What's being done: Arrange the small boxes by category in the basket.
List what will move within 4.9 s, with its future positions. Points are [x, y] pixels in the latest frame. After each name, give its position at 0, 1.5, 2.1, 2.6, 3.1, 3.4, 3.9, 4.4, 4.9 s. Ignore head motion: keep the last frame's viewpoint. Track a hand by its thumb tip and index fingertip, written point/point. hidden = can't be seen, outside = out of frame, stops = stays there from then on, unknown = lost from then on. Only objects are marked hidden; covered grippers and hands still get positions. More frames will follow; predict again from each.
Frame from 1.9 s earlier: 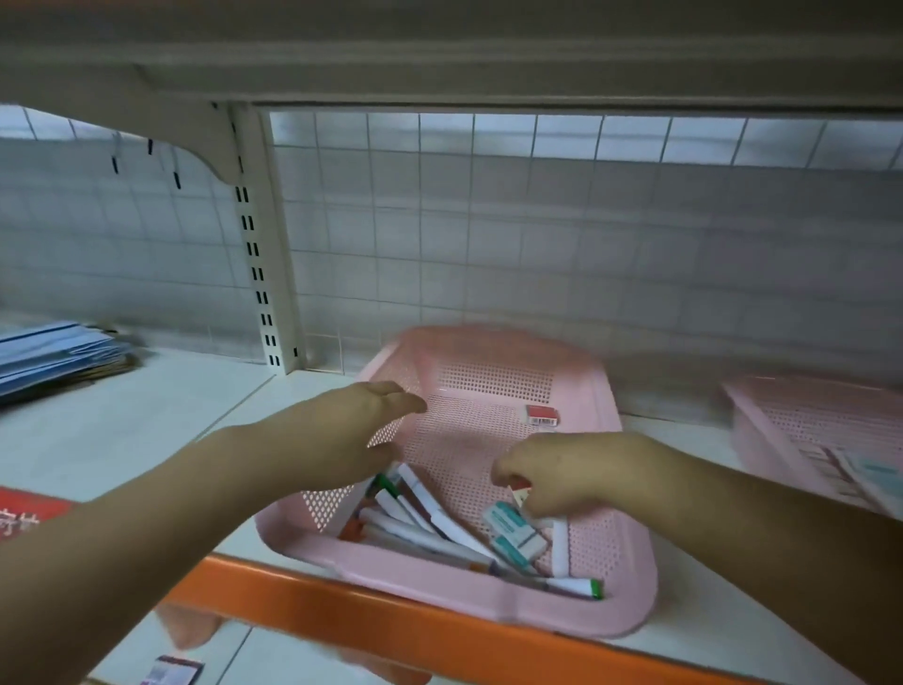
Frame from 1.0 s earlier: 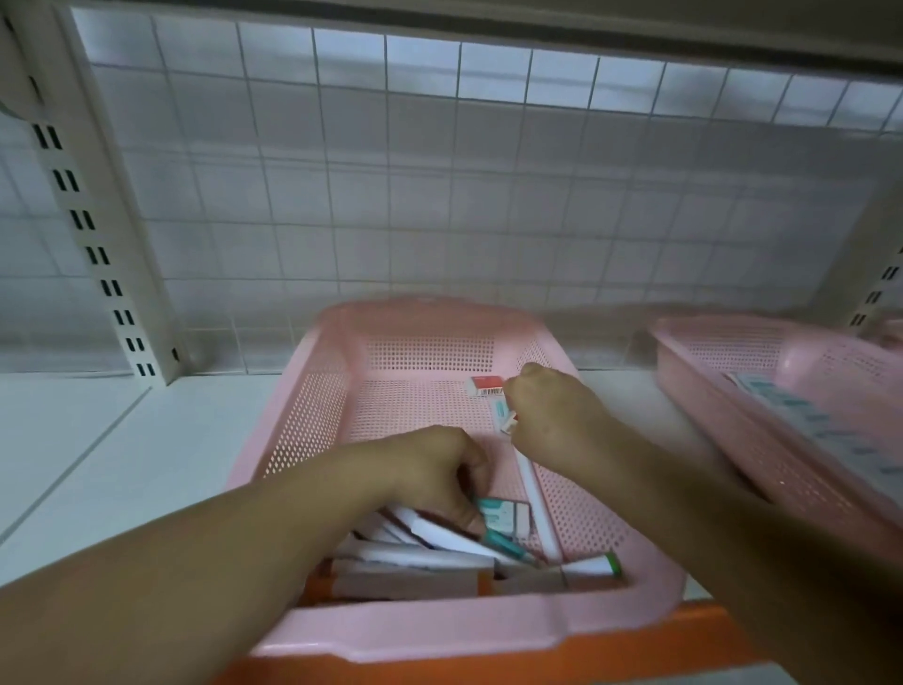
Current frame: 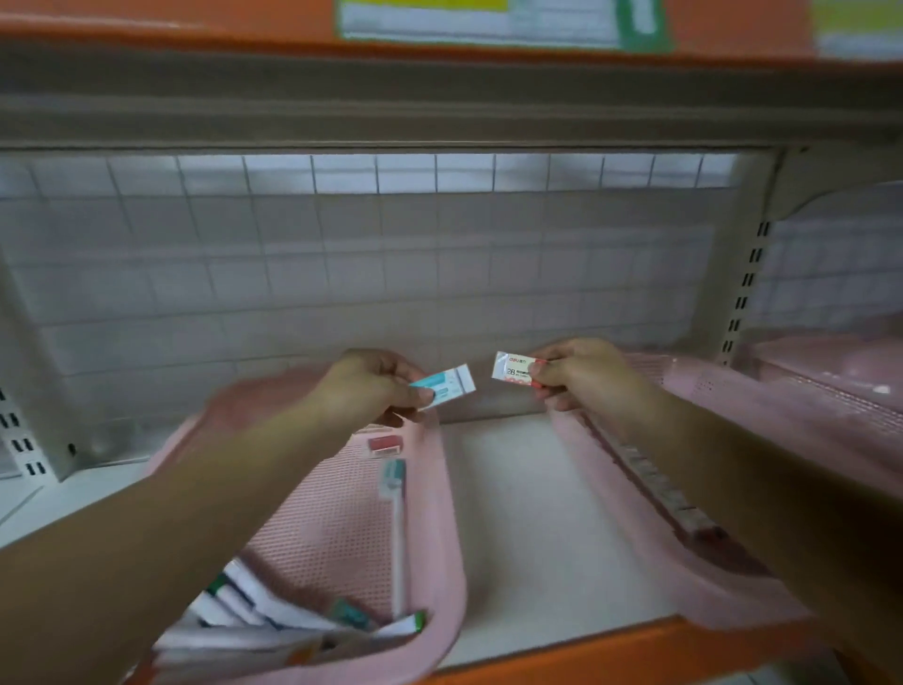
red and white eraser box: [518, 370] [673, 550] [675, 551] [675, 551] [675, 551] [675, 551] [675, 551] hidden hidden
teal and white eraser box: [443, 387] [635, 415] [722, 372] [705, 380] [666, 413] [659, 413] [666, 408] hidden hidden
left hand: [428, 401]/[428, 387] [599, 422]/[604, 417] [679, 385]/[672, 377] [632, 432]/[618, 423] [628, 443]/[616, 445] [633, 445]/[617, 444] [524, 371]/[507, 372] [210, 449]/[208, 429] [206, 544]/[218, 529]
right hand: [527, 370]/[517, 363] [665, 545]/[648, 545] [683, 368]/[675, 374] [686, 388]/[685, 367] [660, 412]/[636, 409] [659, 413]/[630, 411] [590, 350]/[562, 328] [335, 403]/[299, 394] [263, 634]/[302, 604]

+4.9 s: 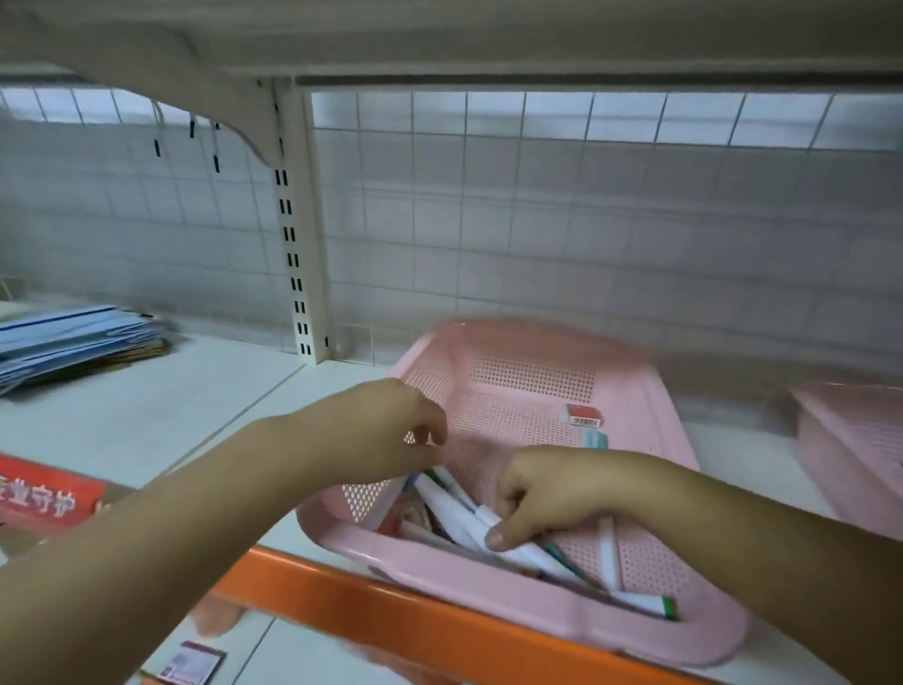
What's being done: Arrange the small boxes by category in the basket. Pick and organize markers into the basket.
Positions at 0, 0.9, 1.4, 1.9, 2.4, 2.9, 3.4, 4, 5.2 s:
white marker with yellow end: [511, 540] [493, 410] [431, 383] [418, 370] [431, 373] [407, 346] [396, 350] [400, 343] [422, 365]
white marker with pink ends: hidden [446, 497] [446, 497] [430, 492] [471, 416] [415, 375] [406, 377] [410, 367] [425, 383]
white marker with blue end: hidden [441, 521] [441, 521] [441, 521] [441, 521] [472, 542] [482, 402] [431, 376] [446, 390]
white marker with green cap: [449, 506] [449, 506] [449, 506] [449, 506] [449, 506] [449, 506] [449, 506] [449, 506] [487, 375]
left hand: [448, 445]/[451, 437] [491, 445]/[505, 433] [429, 421]/[441, 403] [439, 387]/[454, 386] [460, 376]/[473, 364] [439, 338]/[451, 335] [437, 337]/[439, 339] [445, 344]/[455, 327] [464, 366]/[472, 352]
right hand: [479, 543]/[516, 532] [520, 374]/[498, 361] [474, 527]/[498, 534] [459, 546]/[488, 546] [477, 419]/[490, 439] [462, 553]/[480, 547] [487, 405]/[479, 402] [502, 408]/[466, 411] [479, 382]/[484, 384]

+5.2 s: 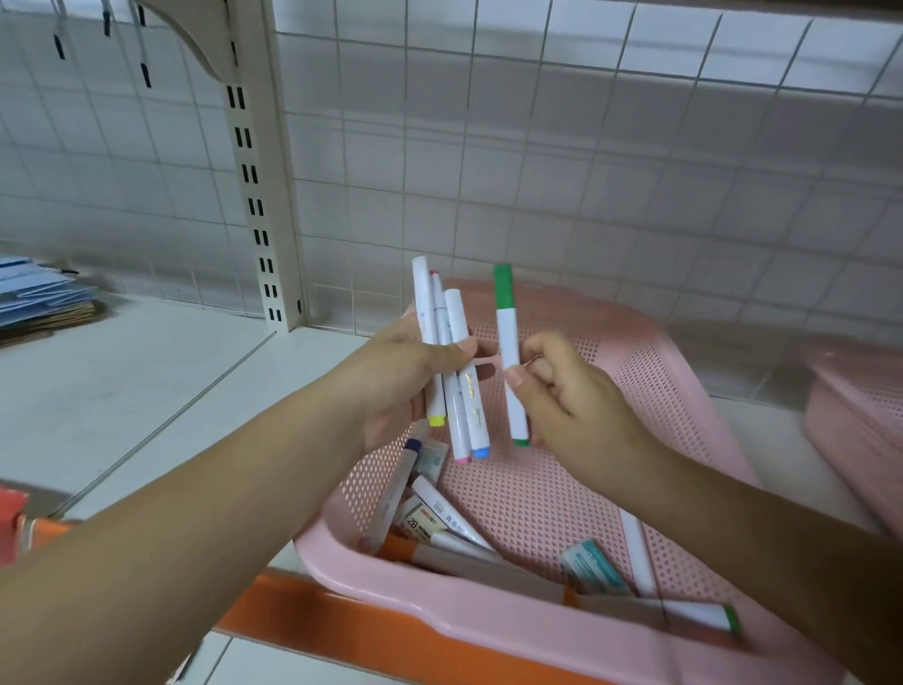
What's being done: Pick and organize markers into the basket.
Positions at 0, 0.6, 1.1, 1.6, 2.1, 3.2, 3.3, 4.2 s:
white marker with yellow end: [429, 340] [413, 331] [407, 324] [410, 326] [414, 334] [417, 346] [418, 348] outside
white marker with pink ends: [450, 370] [432, 361] [428, 356] [429, 349] [436, 358] [437, 364] [437, 367] outside
white marker with blue end: [467, 374] [449, 370] [444, 358] [448, 358] [452, 364] [450, 354] [451, 362] outside
white marker with green cap: [511, 354] [463, 369] [458, 355] [463, 356] [469, 365] [455, 349] [456, 350] hidden
white marker with brown end: [450, 514] [450, 514] [446, 512] [540, 353] [487, 372] [473, 341] [472, 342] hidden
left hand: [481, 343]/[487, 325] [464, 344]/[470, 327] [455, 327]/[454, 305] [463, 330]/[463, 308] [473, 328]/[481, 313] [477, 328]/[484, 315] [480, 337]/[490, 324] outside
right hand: [502, 363]/[507, 365] [448, 467]/[484, 476] [450, 528]/[471, 517] [522, 360]/[537, 347] [509, 376]/[479, 368] [487, 389]/[470, 349] [495, 388]/[473, 351] outside

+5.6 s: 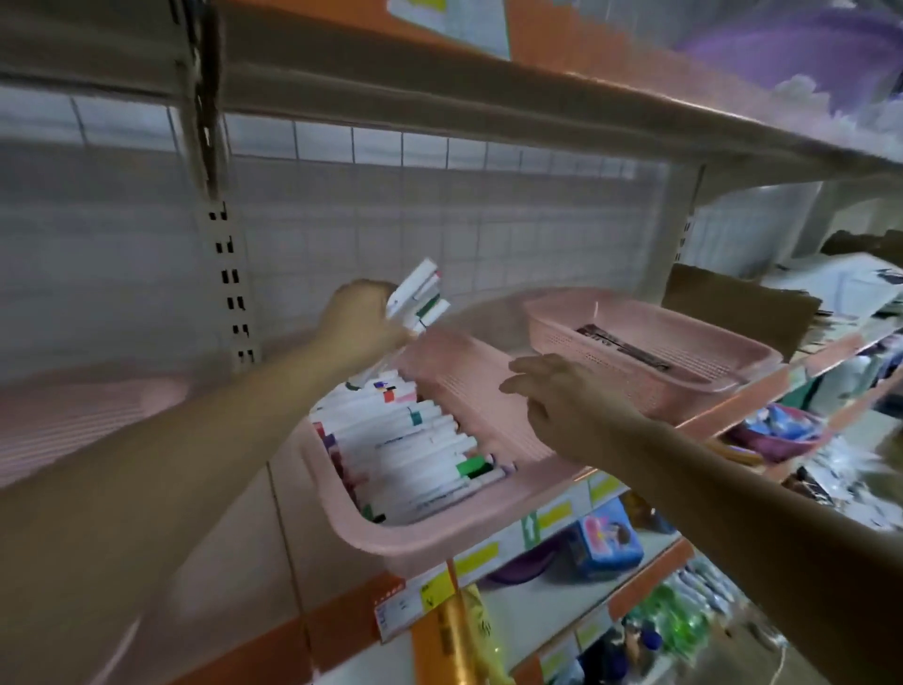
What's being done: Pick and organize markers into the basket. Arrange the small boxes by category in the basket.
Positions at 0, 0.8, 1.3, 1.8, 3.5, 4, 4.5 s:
white marker with yellow end: [409, 288] [368, 346] [373, 368] [384, 377] hidden hidden hidden
white marker with pink ends: [416, 297] [371, 349] [378, 372] [386, 380] hidden hidden hidden
white marker with blue end: [420, 304] [372, 353] [381, 375] [388, 384] hidden hidden hidden
white marker with green cap: [425, 309] [375, 356] [382, 381] [388, 386] hidden hidden hidden
white marker with brown end: [433, 314] [378, 359] [387, 386] [392, 389] hidden hidden hidden
left hand: [413, 330]/[411, 317] [367, 359]/[365, 350] [363, 376]/[367, 362] [370, 385]/[372, 377] [210, 461]/[186, 333] unknown
right hand: [529, 387]/[487, 367] [467, 384]/[446, 383] [469, 387]/[442, 378] [468, 388]/[444, 381] [333, 380]/[277, 343] outside unknown

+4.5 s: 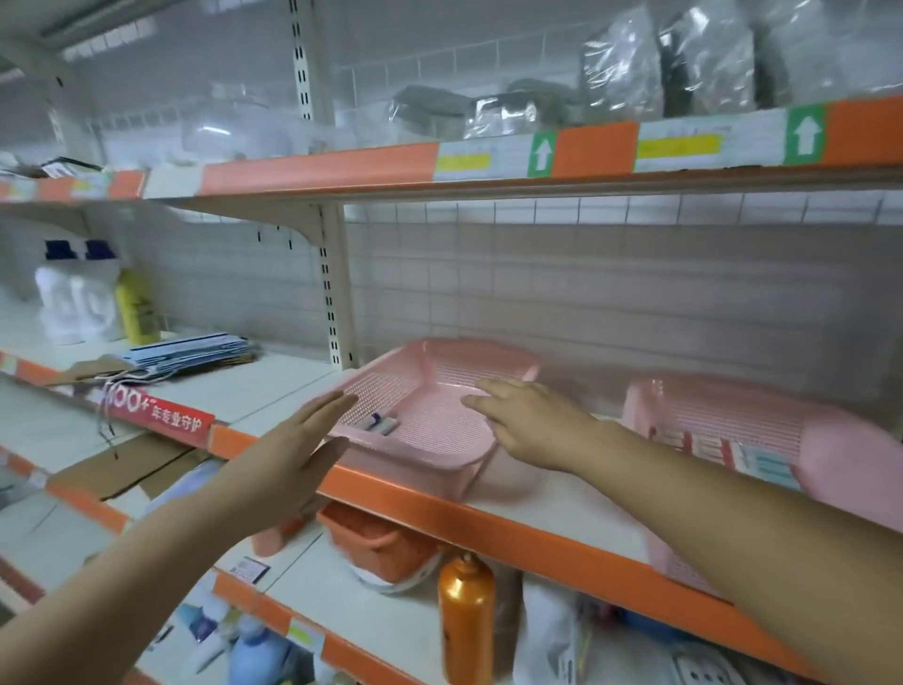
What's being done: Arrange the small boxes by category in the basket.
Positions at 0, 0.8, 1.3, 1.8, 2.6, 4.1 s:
red and white eraser box: hidden hidden hidden [379, 459] [402, 367] [717, 494]
teal and white eraser box: hidden [451, 468] [448, 469] [447, 463] [419, 369] [787, 447]
white marker with yellow band: hidden hidden [404, 464] [399, 446] [386, 419] hidden
left hand: [347, 432]/[360, 371] [381, 443]/[406, 429] [369, 459]/[393, 454] [356, 458]/[359, 444] [397, 354]/[411, 354] [708, 490]/[733, 478]
right hand: [489, 410]/[457, 385] [436, 432]/[429, 431] [450, 471]/[437, 455] [440, 475]/[440, 446] [421, 375]/[415, 356] [794, 452]/[781, 431]

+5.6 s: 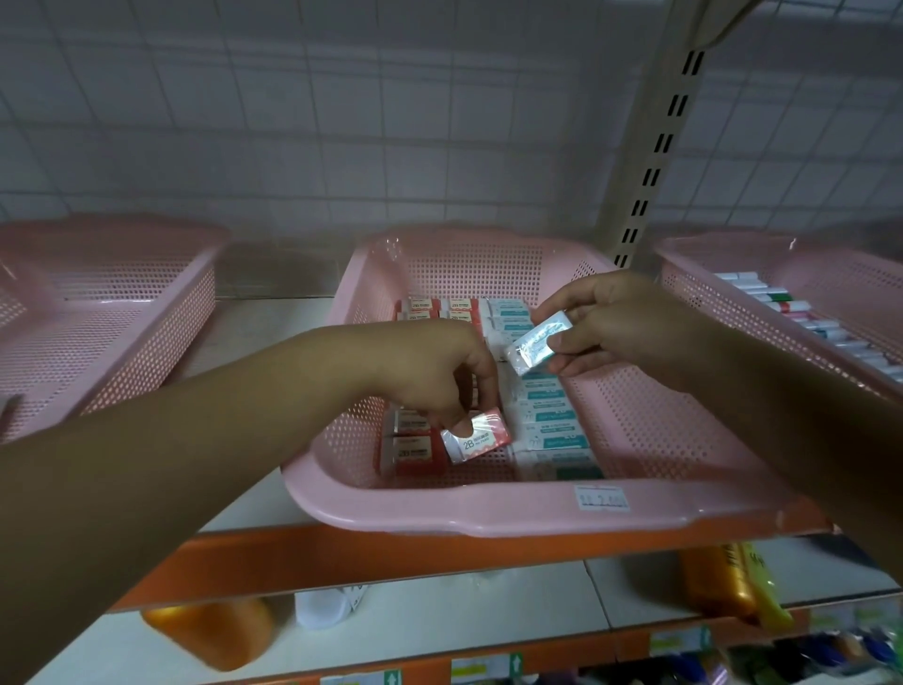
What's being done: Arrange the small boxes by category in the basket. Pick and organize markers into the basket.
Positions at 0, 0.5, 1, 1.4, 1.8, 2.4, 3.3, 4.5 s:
teal and white eraser box: [539, 343] [538, 349] [538, 353] [538, 350] [536, 340] [505, 287] [494, 298] [494, 298]
left hand: [471, 436]/[496, 415] [482, 439]/[477, 424] [479, 436]/[479, 426] [485, 443]/[480, 420] [487, 444]/[480, 403] [462, 381]/[462, 360] [259, 229]/[264, 232] outside
right hand: [550, 349]/[529, 328] [548, 354]/[527, 334] [549, 358]/[529, 338] [550, 355]/[530, 335] [553, 339]/[537, 328] [517, 280]/[519, 270] [408, 193]/[377, 181] outside

